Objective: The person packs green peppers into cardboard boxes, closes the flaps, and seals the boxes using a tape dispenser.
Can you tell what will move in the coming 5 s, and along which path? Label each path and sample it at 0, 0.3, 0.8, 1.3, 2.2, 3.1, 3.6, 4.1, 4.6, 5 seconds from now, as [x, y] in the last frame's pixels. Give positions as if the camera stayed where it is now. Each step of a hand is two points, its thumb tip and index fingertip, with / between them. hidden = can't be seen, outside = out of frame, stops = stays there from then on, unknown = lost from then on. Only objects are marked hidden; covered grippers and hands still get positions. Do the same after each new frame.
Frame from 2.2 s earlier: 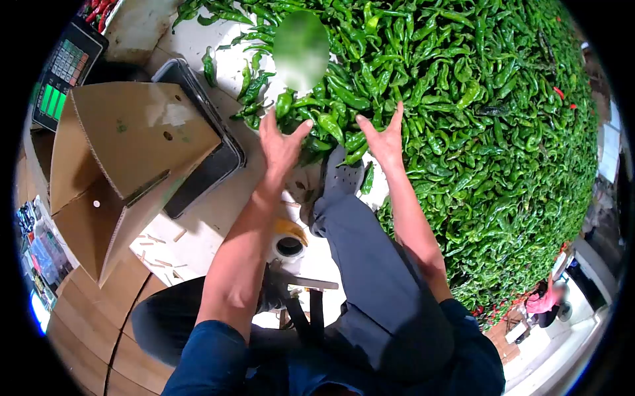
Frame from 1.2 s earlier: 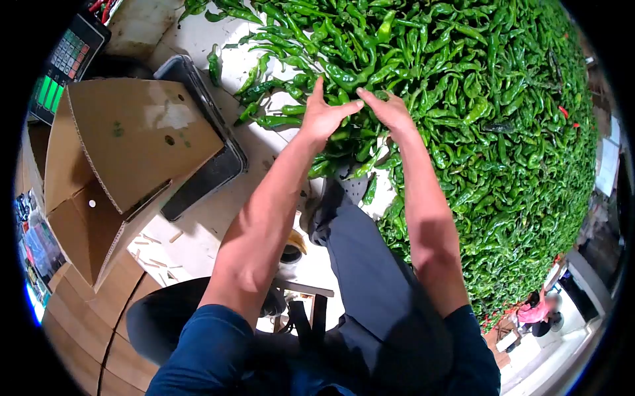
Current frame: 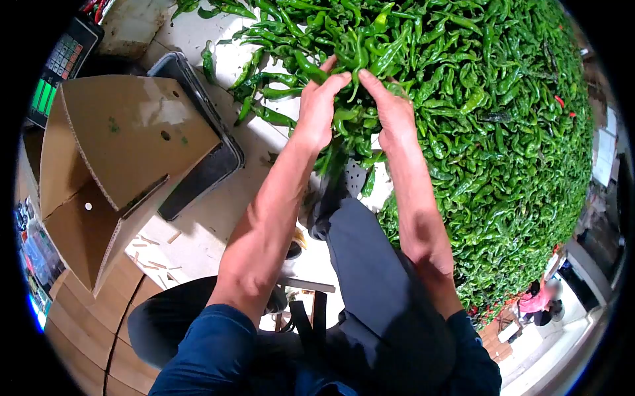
bunch of green peppers: [357, 89] [369, 55] hidden hidden hidden hidden hidden hidden hidden hidden
bunch of green peppers: hidden hidden hidden [269, 269] [321, 136] [325, 133] [331, 109] hidden hidden hidden
left hand: [347, 76]/[336, 61] [354, 45]/[329, 3] unknown
right hand: [362, 73]/[374, 71] [388, 45]/[396, 27] unknown

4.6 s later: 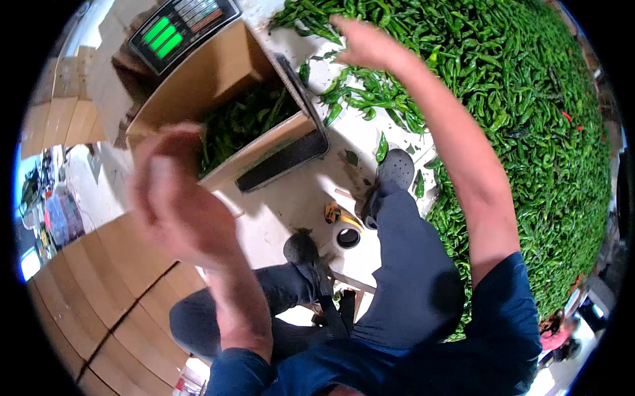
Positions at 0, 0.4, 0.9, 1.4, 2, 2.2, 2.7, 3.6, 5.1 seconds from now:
bunch of green peppers: hidden hidden [365, 89] [363, 92] [367, 110] [371, 115] [386, 103] [217, 125] hidden
left hand: [163, 164]/[160, 130] [367, 157]/[355, 137] [347, 113]/[334, 81] [347, 106]/[330, 87] [363, 117]/[332, 99] [372, 114]/[345, 97] [388, 110]/[368, 85] [191, 169]/[186, 125] [370, 127]/[366, 117]
right hand: [337, 53]/[330, 21] [306, 75]/[299, 70] [377, 54]/[366, 46] [344, 65]/[351, 52] [363, 98]/[346, 83] [365, 106]/[349, 88] [385, 101]/[371, 84] [220, 93]/[211, 64] [418, 143]/[419, 108]

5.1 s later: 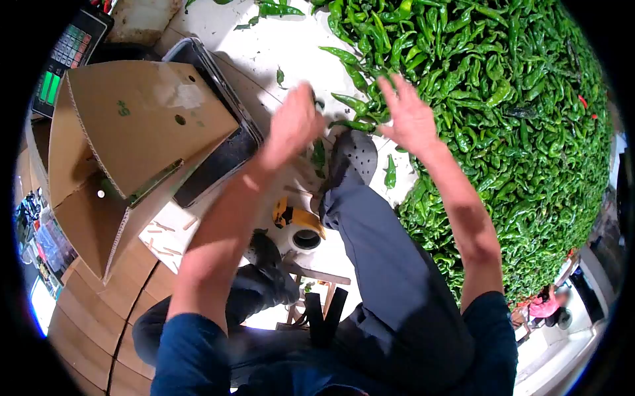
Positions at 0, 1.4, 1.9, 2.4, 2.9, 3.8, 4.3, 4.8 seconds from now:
bunch of green peppers: [362, 104] [369, 71] [370, 30] [363, 25] [365, 38] hidden [82, 201] [103, 192]
left hand: [312, 111]/[307, 98] [354, 60]/[335, 64] [346, 5]/[328, 9] [337, 0]/[352, 3] [346, 24]/[351, 19] unknown
right hand: [384, 125]/[384, 78] [379, 91]/[386, 63] [389, 35]/outside [371, 25]/outside [377, 49]/[362, 13] unknown

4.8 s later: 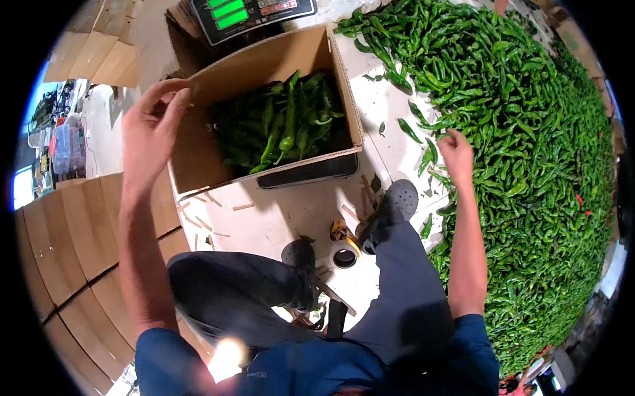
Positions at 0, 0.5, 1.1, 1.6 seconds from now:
open cardboard box: [265, 114] [268, 108] [254, 114] [253, 107]
left hand: [182, 94]/[185, 87] [209, 85]/[210, 75] [206, 98]/[211, 79] [211, 89]/[208, 74]
right hand: [438, 140]/[449, 131] [365, 78]/[366, 75] [277, 67]/[266, 62] [258, 53]/[256, 50]

